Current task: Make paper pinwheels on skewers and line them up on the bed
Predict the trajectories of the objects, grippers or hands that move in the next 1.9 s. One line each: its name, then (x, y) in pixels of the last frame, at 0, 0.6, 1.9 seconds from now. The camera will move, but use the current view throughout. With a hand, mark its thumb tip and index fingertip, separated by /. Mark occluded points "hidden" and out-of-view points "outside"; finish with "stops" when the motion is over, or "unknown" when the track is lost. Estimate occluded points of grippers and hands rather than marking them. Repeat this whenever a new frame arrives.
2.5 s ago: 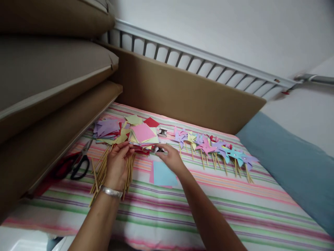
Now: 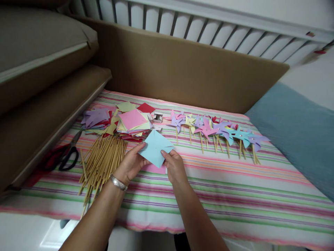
light blue paper square: (156, 148) (152, 159) (149, 147)
left hand: (145, 143)/(151, 143) (153, 157)/(152, 151) (149, 149)/(147, 145)
right hand: (161, 150)/(161, 147) (157, 157)/(156, 153) (149, 158)/(147, 159)

